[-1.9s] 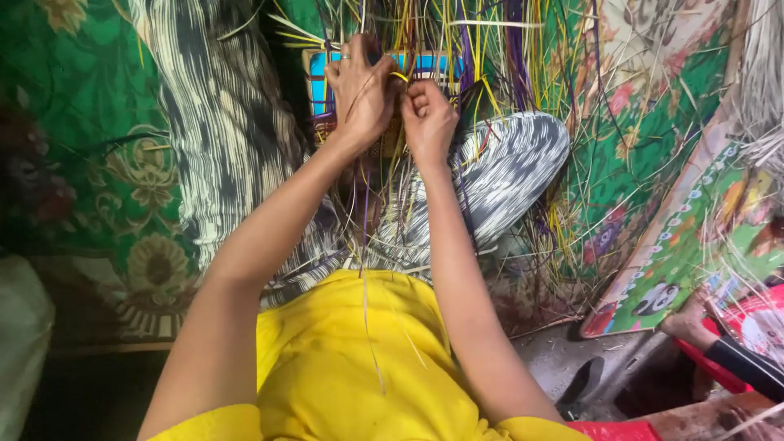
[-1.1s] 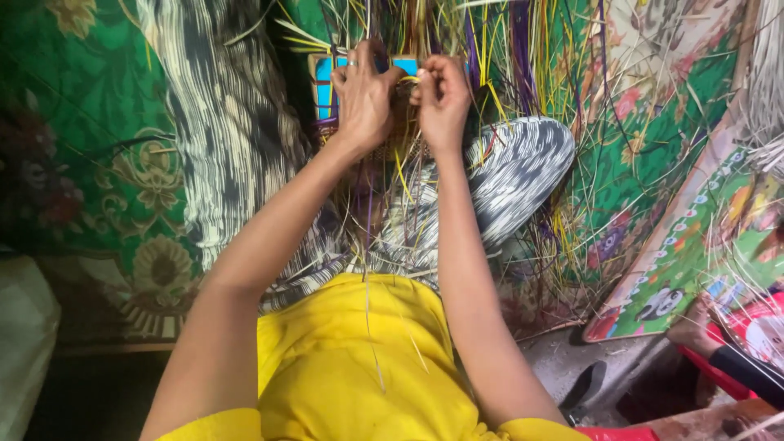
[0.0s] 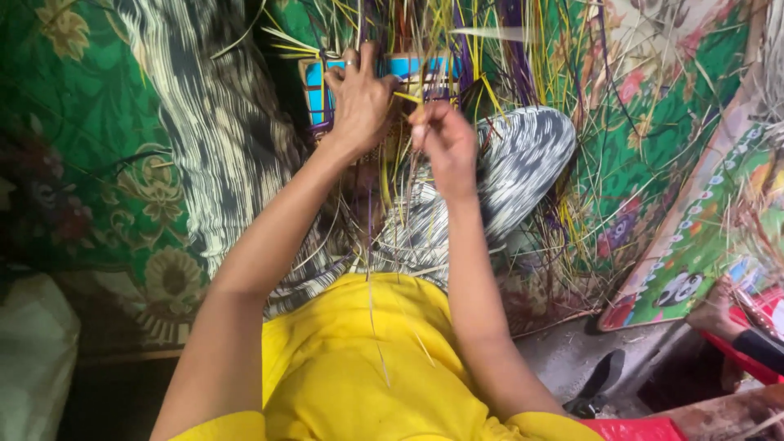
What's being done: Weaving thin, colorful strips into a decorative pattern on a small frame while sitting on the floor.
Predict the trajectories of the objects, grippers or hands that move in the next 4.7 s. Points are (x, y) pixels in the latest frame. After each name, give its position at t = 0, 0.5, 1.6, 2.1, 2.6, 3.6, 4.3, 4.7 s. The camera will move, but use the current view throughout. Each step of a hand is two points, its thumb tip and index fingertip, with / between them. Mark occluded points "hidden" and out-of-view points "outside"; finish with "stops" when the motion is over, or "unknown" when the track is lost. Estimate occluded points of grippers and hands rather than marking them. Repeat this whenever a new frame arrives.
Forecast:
yellow weaving strip: (409, 97) (406, 101) (411, 95) (403, 83) (388, 82) (385, 94) (379, 92) (376, 83)
left hand: (384, 98)/(385, 94) (391, 93)/(385, 90) (399, 102)/(393, 90) (405, 105)/(396, 88) (392, 104)/(386, 87) (400, 98)/(391, 92) (386, 101)/(380, 89) (388, 101)/(378, 82)
right hand: (417, 129)/(416, 118) (398, 133)/(398, 132) (413, 124)/(421, 122) (410, 70)/(405, 67) (397, 97)/(400, 90) (399, 126)/(397, 119) (390, 129)/(390, 139) (404, 58)/(410, 73)

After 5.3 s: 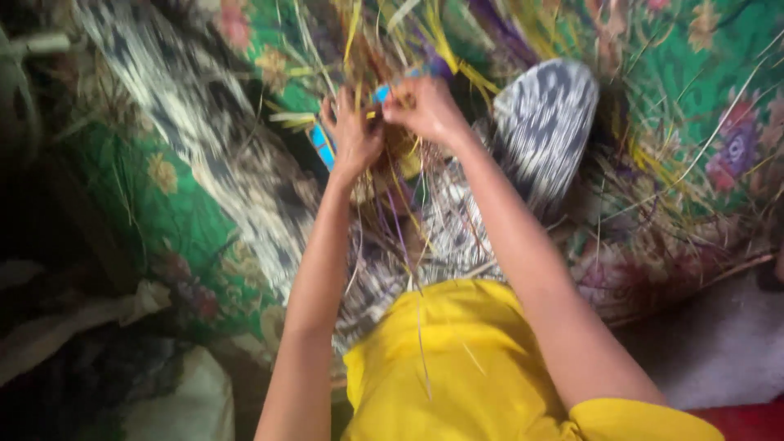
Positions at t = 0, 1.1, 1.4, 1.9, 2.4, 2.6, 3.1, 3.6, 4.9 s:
yellow weaving strip: (372, 115) (384, 121) (384, 118) (385, 116) (388, 127) (395, 123) (397, 120) (388, 108) (399, 114)
left hand: (381, 124)/(381, 107) (393, 117)/(388, 115) (392, 112)/(384, 108) (395, 133)/(380, 111) (395, 131)/(389, 108) (386, 119)/(386, 113) (381, 124)/(379, 124) (400, 113)/(385, 95) (394, 129)/(383, 129)
right hand: (390, 116)/(389, 107) (417, 151)/(421, 150) (415, 160)/(415, 156) (385, 102)/(387, 98) (402, 126)/(412, 119) (413, 120)/(413, 126) (410, 134)/(415, 136) (393, 91)/(395, 83) (415, 136)/(423, 138)

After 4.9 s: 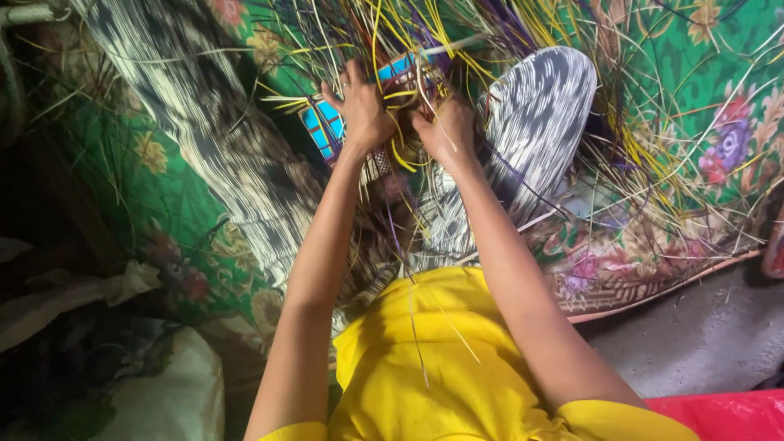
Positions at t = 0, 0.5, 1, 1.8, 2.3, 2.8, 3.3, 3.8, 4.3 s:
bunch of pale straw strips: (424, 88) (427, 43) (427, 71) (425, 66) (423, 65) (437, 73) (438, 92) (441, 92) (406, 38)
left hand: (394, 110)/(382, 109) (406, 107)/(396, 87) (398, 94)/(392, 82) (407, 100)/(396, 87) (401, 101)/(394, 85) (400, 101)/(389, 76) (410, 94)/(388, 83) (402, 97)/(392, 86) (409, 89)/(384, 75)
right hand: (416, 117)/(424, 120) (396, 60)/(396, 50) (409, 101)/(412, 97) (402, 77)/(402, 77) (408, 91)/(414, 86) (416, 83)/(421, 89) (432, 112)/(433, 121) (417, 98)/(420, 95) (393, 64)/(420, 61)

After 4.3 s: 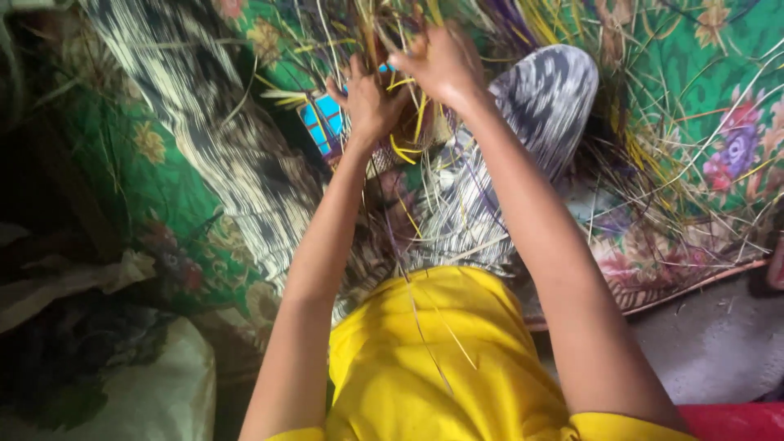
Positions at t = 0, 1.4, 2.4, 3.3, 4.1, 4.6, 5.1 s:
yellow weaving strip: (402, 83) (413, 80) (421, 69) (415, 69) (417, 56) (417, 65) (406, 62)
bunch of pale straw strips: (410, 37) (439, 75) (439, 75) (441, 42) (446, 66) (449, 60) (440, 33)
left hand: (410, 89)/(385, 75) (394, 93)/(390, 99) (408, 83)/(399, 86) (411, 79)/(400, 67) (413, 79)/(397, 84) (429, 69)/(405, 84) (369, 58)/(390, 57)
right hand: (396, 63)/(423, 61) (428, 96)/(431, 95) (423, 94)/(437, 95) (414, 70)/(422, 63) (433, 91)/(441, 93) (423, 87)/(456, 72) (410, 64)/(413, 58)

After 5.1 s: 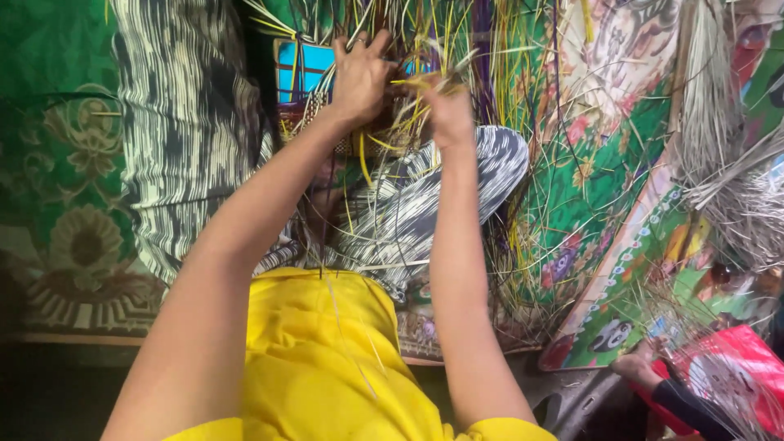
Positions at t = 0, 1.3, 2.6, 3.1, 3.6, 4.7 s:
yellow weaving strip: (409, 82) (408, 84) (412, 89) stops
bunch of pale straw strips: (448, 80) (437, 81) (444, 98) (447, 89) (461, 102) (432, 105)
left hand: (387, 56)/(391, 68) (406, 94)/(401, 80) (401, 106)/(391, 90) (402, 102)/(394, 84) (404, 105)/(389, 100) (405, 106)/(390, 102)
right hand: (412, 85)/(416, 83) (412, 92)/(432, 80) (416, 99)/(419, 101) (424, 102)/(422, 94) (445, 117)/(454, 96) (414, 124)/(417, 125)

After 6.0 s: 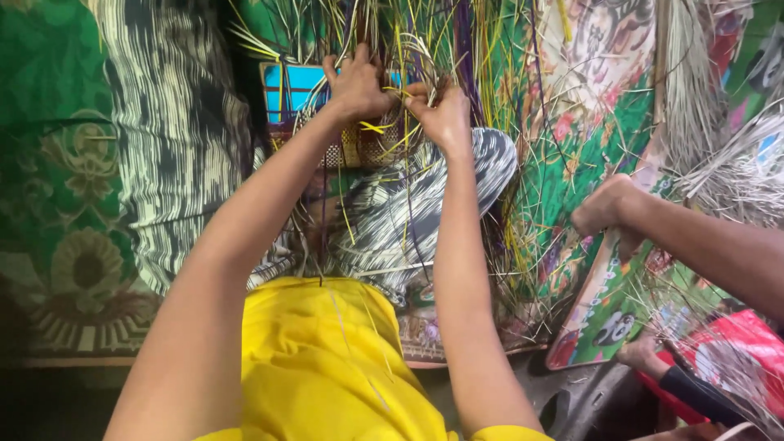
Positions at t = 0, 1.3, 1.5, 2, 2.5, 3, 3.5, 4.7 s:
yellow weaving strip: (396, 92) (396, 89) (394, 89) (396, 89) (396, 93) (393, 96) (335, 133) hidden
bunch of pale straw strips: (434, 88) (434, 90) (438, 88) (428, 78) (433, 87) (445, 69) (443, 106) (440, 160)
left hand: (391, 96)/(375, 88) (396, 97)/(384, 83) (397, 100)/(389, 83) (388, 105)/(369, 97) (394, 101)/(383, 92) (368, 99)/(369, 84) (348, 73)/(334, 53) (420, 23)/(403, 13)
right hand: (414, 104)/(413, 95) (411, 101)/(426, 104) (415, 93)/(431, 86) (406, 94)/(411, 86) (411, 105)/(430, 106) (409, 73)/(412, 65) (386, 133)/(400, 109) (450, 335)/(447, 333)

